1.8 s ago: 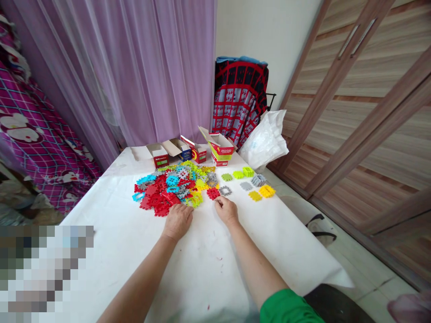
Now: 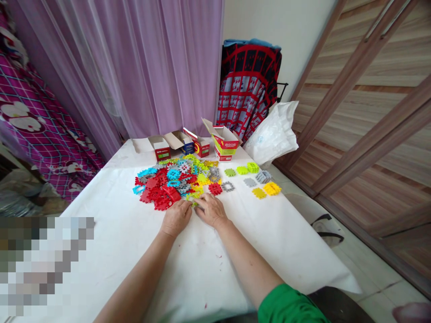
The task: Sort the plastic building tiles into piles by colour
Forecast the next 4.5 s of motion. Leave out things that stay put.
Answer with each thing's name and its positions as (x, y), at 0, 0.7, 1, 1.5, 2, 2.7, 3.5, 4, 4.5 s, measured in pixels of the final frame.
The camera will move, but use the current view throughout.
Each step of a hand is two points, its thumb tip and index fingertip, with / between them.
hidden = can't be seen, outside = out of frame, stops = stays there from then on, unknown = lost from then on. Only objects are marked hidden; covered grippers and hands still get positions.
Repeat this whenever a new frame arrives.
left hand: (189, 206)/(192, 206) (190, 207)/(193, 205) (193, 208)/(195, 204) (199, 212)/(198, 206) (198, 211)/(197, 207) (191, 204)/(192, 205) stops
right hand: (196, 207)/(194, 200) (197, 205)/(196, 203) (198, 204)/(197, 203) (210, 195)/(205, 195) (207, 200)/(202, 198) (200, 208)/(198, 193) (204, 209)/(200, 193) (208, 211)/(197, 199) (205, 217)/(196, 203)

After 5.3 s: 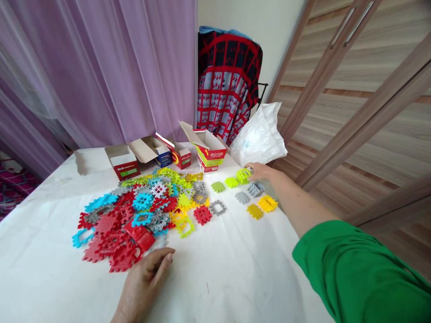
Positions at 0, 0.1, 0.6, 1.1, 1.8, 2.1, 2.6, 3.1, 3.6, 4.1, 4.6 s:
lime green square frame tile: (246, 172) (246, 172) (240, 175) (240, 178) (245, 178) stops
lime green square frame tile: (185, 226) (185, 226) (185, 226) (185, 226) (185, 226) (185, 226) (182, 230) (183, 233) (173, 251) (168, 253) (174, 255)
left hand: (170, 258)/(173, 254) (170, 258)/(173, 254) (171, 258)/(173, 255) (171, 258)/(173, 254) (169, 255)/(174, 255) (168, 255)/(175, 256) (169, 258)/(176, 259) (169, 259)/(176, 255) (169, 254)/(172, 244) (162, 249)/(166, 240) (168, 258)/(171, 240)
right hand: (249, 180)/(244, 168) (248, 180)/(244, 169) (246, 182)/(233, 172) (246, 182)/(235, 179) (228, 189)/(219, 182) (199, 225)/(195, 224) (181, 243)/(182, 236) (187, 242)/(185, 239) (181, 246)/(179, 249) (179, 252)/(177, 241) (179, 259)/(178, 239)

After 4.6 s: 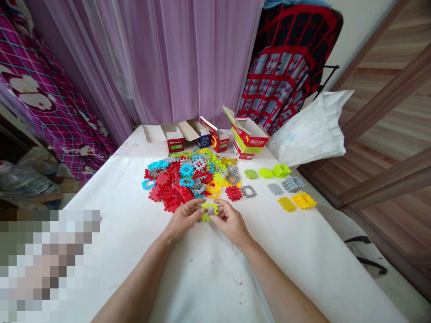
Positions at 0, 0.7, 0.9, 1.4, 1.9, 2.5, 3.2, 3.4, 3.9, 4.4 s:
lime green square frame tile: (209, 211) (208, 211) (210, 214) (216, 208) (284, 165) stops
left hand: (207, 210)/(206, 202) (205, 207)/(203, 206) (207, 210)/(205, 209) (207, 210)/(207, 210) (207, 211)/(205, 210) (207, 210)/(206, 209) (205, 210)/(205, 209) (205, 208)/(205, 208) (197, 195)/(199, 194) (199, 193)/(200, 191)
right hand: (212, 216)/(212, 203) (216, 216)/(216, 209) (214, 223)/(211, 202) (221, 216)/(218, 200) (288, 174)/(285, 162) (292, 169)/(283, 160) (251, 188)/(245, 186) (234, 202)/(228, 201) (206, 216)/(207, 218) (217, 201)/(222, 216)

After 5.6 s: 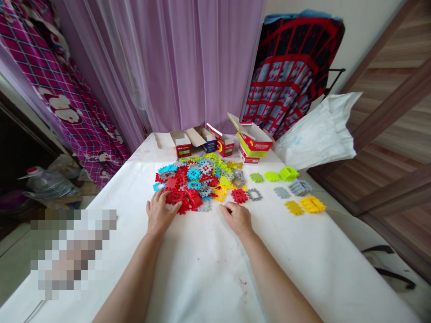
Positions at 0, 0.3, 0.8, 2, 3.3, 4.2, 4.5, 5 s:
red window tile: hidden (171, 199) (217, 234) (216, 210) (240, 194) stops
left hand: (179, 201)/(172, 193) (174, 198)/(172, 195) (207, 226)/(212, 220) (205, 216)/(208, 211) (204, 217)/(209, 214) stops
right hand: (221, 205)/(225, 215) (221, 206)/(225, 214) (230, 205)/(231, 211) (218, 216)/(223, 202) (238, 200)/(247, 192) (237, 199)/(247, 192) (249, 194)/(249, 192) (238, 185)/(246, 186)

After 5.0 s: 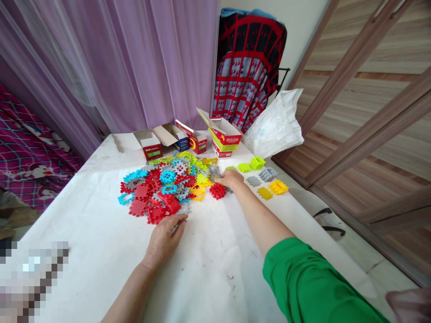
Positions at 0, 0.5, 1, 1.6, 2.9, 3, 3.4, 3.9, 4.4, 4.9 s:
grey window tile: (216, 176) (217, 177) (196, 208) (188, 215) (274, 166) (274, 166) (273, 166) (253, 184) (273, 165) (272, 168)
right hand: (215, 181)/(222, 181) (218, 175)/(221, 176) (208, 211)/(204, 210) (193, 224)/(193, 217) (276, 172)/(286, 165) (275, 172)/(284, 166) (271, 174)/(279, 168) (254, 180)/(251, 176) (269, 174)/(277, 166) (269, 172)/(273, 166)

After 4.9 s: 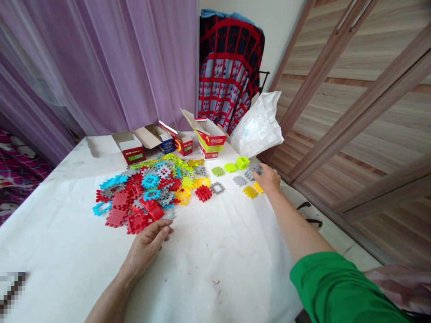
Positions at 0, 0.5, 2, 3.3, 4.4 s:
grey window tile: (255, 168) (218, 187) (228, 185) stops
right hand: (253, 172)/(257, 166) (218, 193)/(221, 184) (219, 194)/(217, 194) (219, 197)/(216, 197) (218, 198)/(215, 197)

